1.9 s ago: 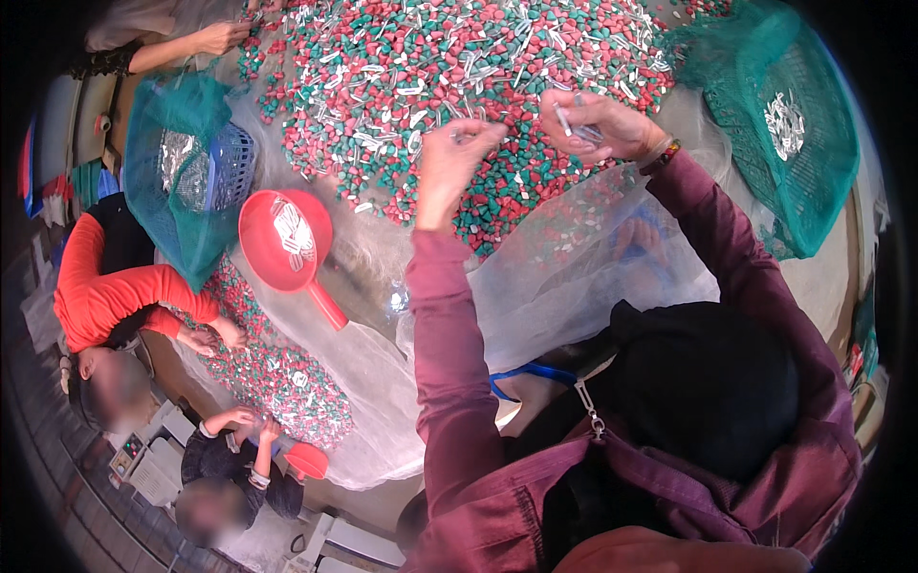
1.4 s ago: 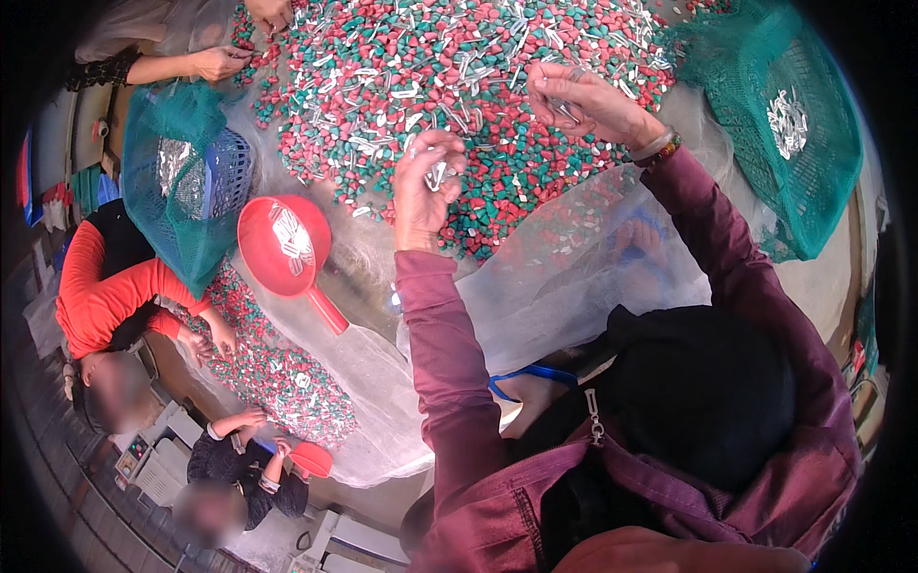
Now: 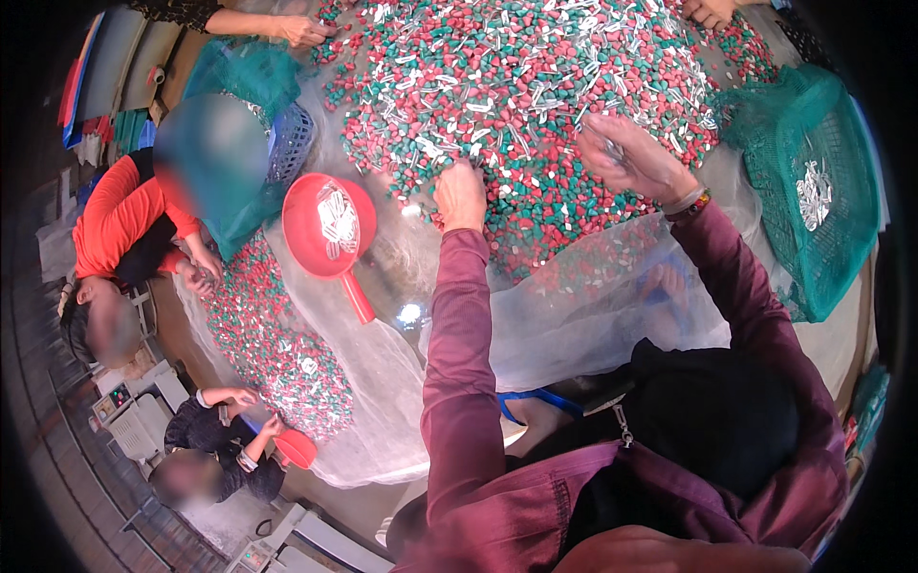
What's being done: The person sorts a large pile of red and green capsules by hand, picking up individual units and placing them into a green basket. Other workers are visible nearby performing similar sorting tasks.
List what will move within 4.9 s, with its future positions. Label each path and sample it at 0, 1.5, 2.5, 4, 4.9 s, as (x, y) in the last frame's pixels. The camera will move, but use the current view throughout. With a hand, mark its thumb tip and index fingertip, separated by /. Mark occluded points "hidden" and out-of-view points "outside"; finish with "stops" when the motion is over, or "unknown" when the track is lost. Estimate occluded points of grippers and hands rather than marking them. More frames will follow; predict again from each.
handful of silver metal clips: (614, 152) hidden hidden hidden (657, 216)
left hand: (481, 172)/(470, 172) (436, 156)/(426, 144) (471, 197)/(467, 185) (466, 161)/(464, 170) (608, 326)/(607, 312)
right hand: (595, 124)/(606, 152) (525, 139)/(497, 122) (552, 184)/(549, 166) (529, 136)/(526, 135) (649, 193)/(649, 212)

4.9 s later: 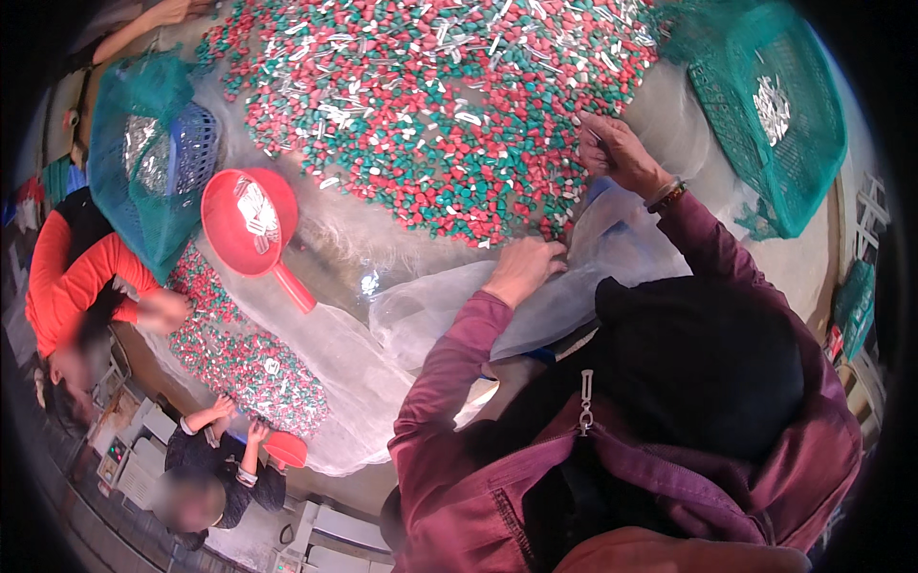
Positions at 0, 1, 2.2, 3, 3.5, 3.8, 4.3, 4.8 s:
handful of silver metal clips: hidden hidden hidden (427, 183) (435, 171) (440, 164) (418, 181) (398, 197)
left hand: (563, 264)/(560, 250) (446, 126)/(427, 121) (451, 149)/(446, 130) (427, 159)/(436, 151) (497, 169)/(489, 162) (445, 136)/(461, 134) (482, 127)/(468, 128) (335, 191)/(321, 186)
right hand: (585, 117)/(588, 138) (564, 156)/(563, 153) (499, 102)/(489, 96) (500, 99)/(500, 94) (493, 113)/(493, 103) (509, 105)/(501, 87) (501, 119)/(501, 118) (503, 82)/(493, 72)

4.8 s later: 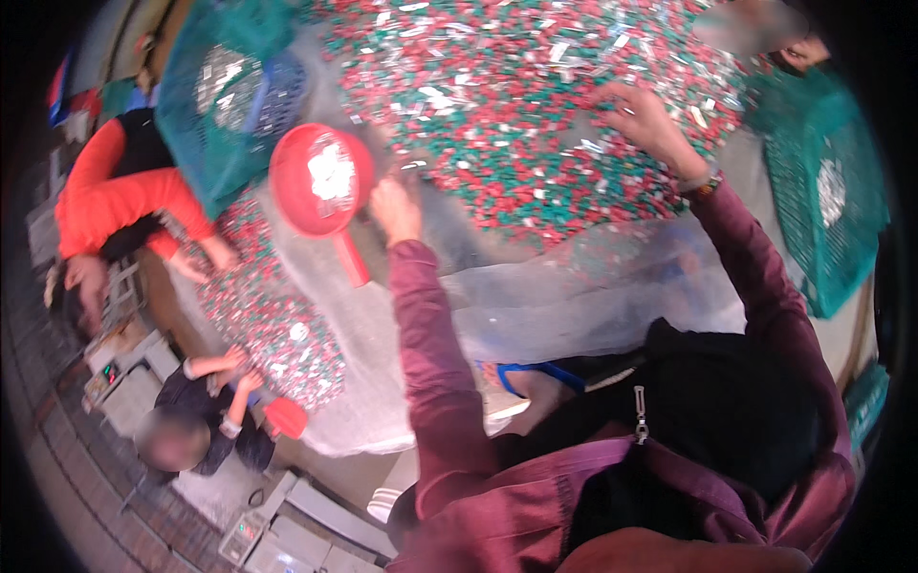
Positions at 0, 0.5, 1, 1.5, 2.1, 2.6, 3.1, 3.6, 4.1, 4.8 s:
handful of silver metal clips: (487, 195) (465, 205) hidden hidden hidden (528, 145) (552, 157) (566, 160) hidden hidden
handful of silver metal clips: hidden hidden (650, 125) (667, 132) (744, 126) (695, 120) (626, 119) hidden hidden hidden
left hand: (413, 175)/(399, 167) (446, 177)/(451, 168) (382, 217)/(384, 218) (384, 219)/(380, 217) (546, 158)/(554, 145) (531, 120)/(530, 117) (504, 121)/(541, 113) (548, 149)/(551, 141) (147, 112)/(164, 96) (611, 205)/(624, 185)
right hand: (605, 112)/(597, 100) (594, 159)/(594, 158) (648, 104)/(648, 110) (661, 105)/(658, 115) (741, 86)/(730, 89) (618, 134)/(622, 126) (609, 101)/(603, 111) (619, 145)/(591, 128) (619, 105)/(623, 58) (634, 150)/(628, 111)

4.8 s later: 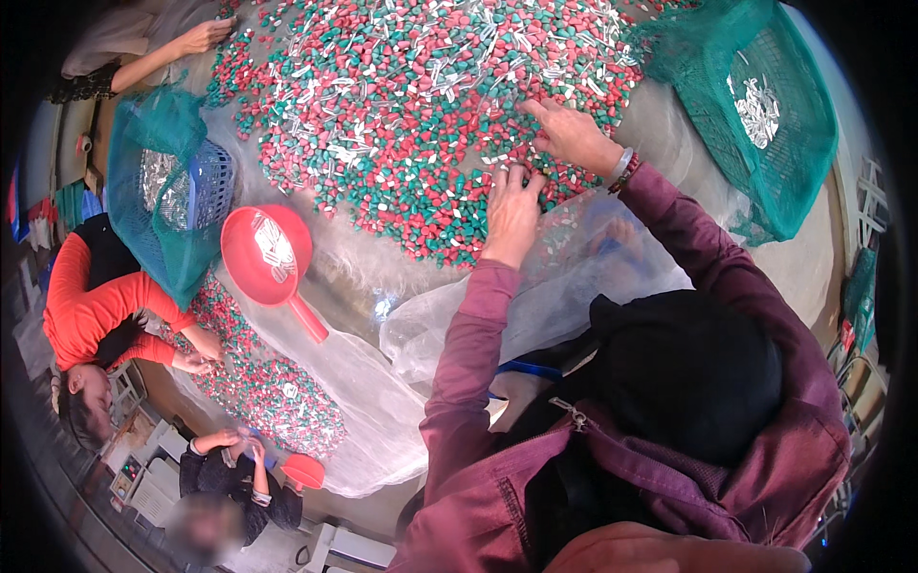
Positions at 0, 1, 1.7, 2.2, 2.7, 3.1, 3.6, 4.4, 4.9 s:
left hand: (531, 200)/(537, 178) (469, 122)/(475, 109) (500, 161)/(495, 159) (499, 84)/(468, 78) (456, 125)/(474, 141) (489, 139)/(476, 133) (440, 127)/(462, 124) (473, 157)/(474, 142) (474, 158)/(467, 154)
right hand: (541, 140)/(524, 105) (561, 115)/(547, 101) (556, 124)/(546, 113) (559, 128)/(549, 118) (565, 91)/(552, 65) (548, 119)/(545, 107) (565, 89)/(559, 97) (534, 101)/(526, 93) (518, 111)/(525, 108)

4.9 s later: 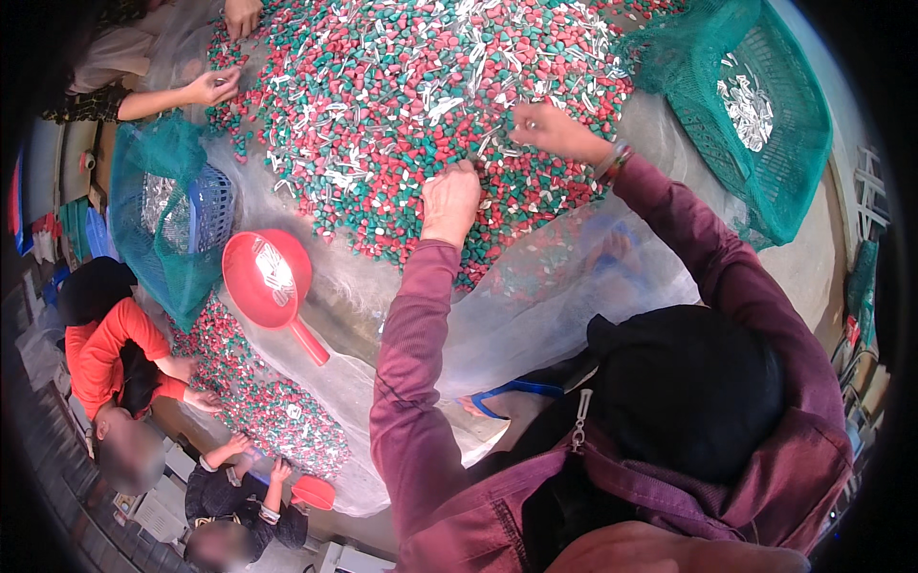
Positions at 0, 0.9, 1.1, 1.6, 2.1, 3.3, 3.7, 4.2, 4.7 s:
handful of silver metal clips: hidden (439, 164) (441, 167) (448, 176) (454, 184) hidden (422, 157) hidden hidden
handful of silver metal clips: hidden (567, 112) (561, 113) (547, 114) (534, 115) hidden (594, 105) (578, 113) (561, 121)
left hand: (469, 180)/(461, 176) (428, 143)/(449, 131) (490, 150)/(462, 140) (481, 160)/(465, 154) (452, 156)/(471, 144) (478, 166)/(467, 163) (413, 141)/(425, 143) (496, 113)/(482, 114) (434, 96)/(440, 102)
right hand: (510, 131)/(517, 128) (560, 92)/(552, 108) (540, 117)/(548, 125) (524, 144)/(522, 144) (518, 90)/(511, 106) (559, 99)/(566, 96) (566, 77)/(572, 93) (521, 88)/(521, 71) (526, 103)/(518, 108)

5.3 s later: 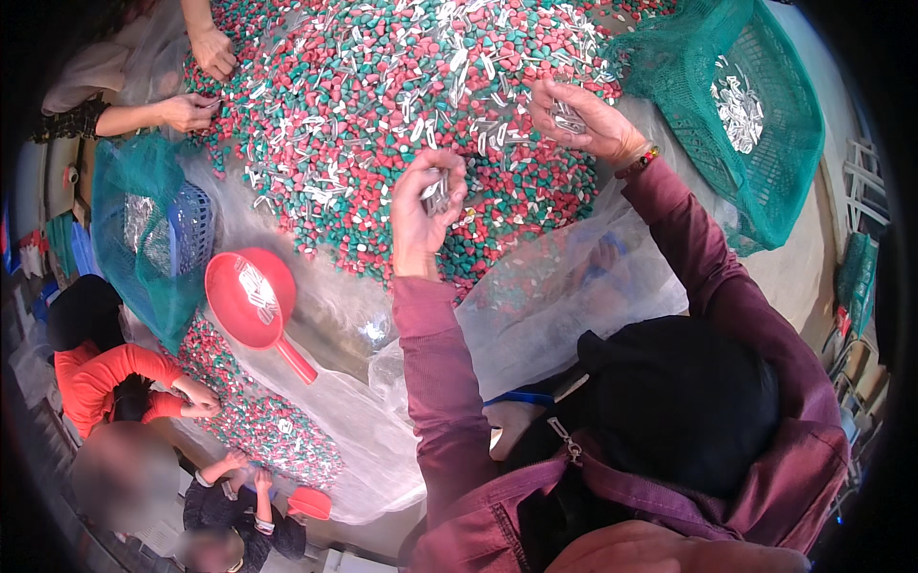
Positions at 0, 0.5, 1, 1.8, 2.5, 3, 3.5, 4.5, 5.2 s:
handful of silver metal clips: (436, 193) hidden hidden (385, 197) (447, 194) hidden hidden hidden hidden
handful of silver metal clips: (568, 117) (580, 113) (592, 110) hidden hidden hidden hidden hidden hidden
left hand: (435, 163)/(449, 157) (471, 144)/(468, 152) (508, 159)/(497, 156) (356, 155)/(375, 181) (416, 177)/(432, 149) (78, 303)/(84, 291) (485, 135)/(497, 121) (431, 187)/(430, 179) (465, 174)/(456, 175)
right hand: (549, 86)/(542, 111) (511, 136)/(512, 137) (577, 73)/(563, 93) (507, 132)/(504, 119) (439, 204)/(411, 186) (557, 67)/(537, 39) (569, 90)/(563, 84) (534, 105)/(524, 92) (557, 101)/(547, 100)

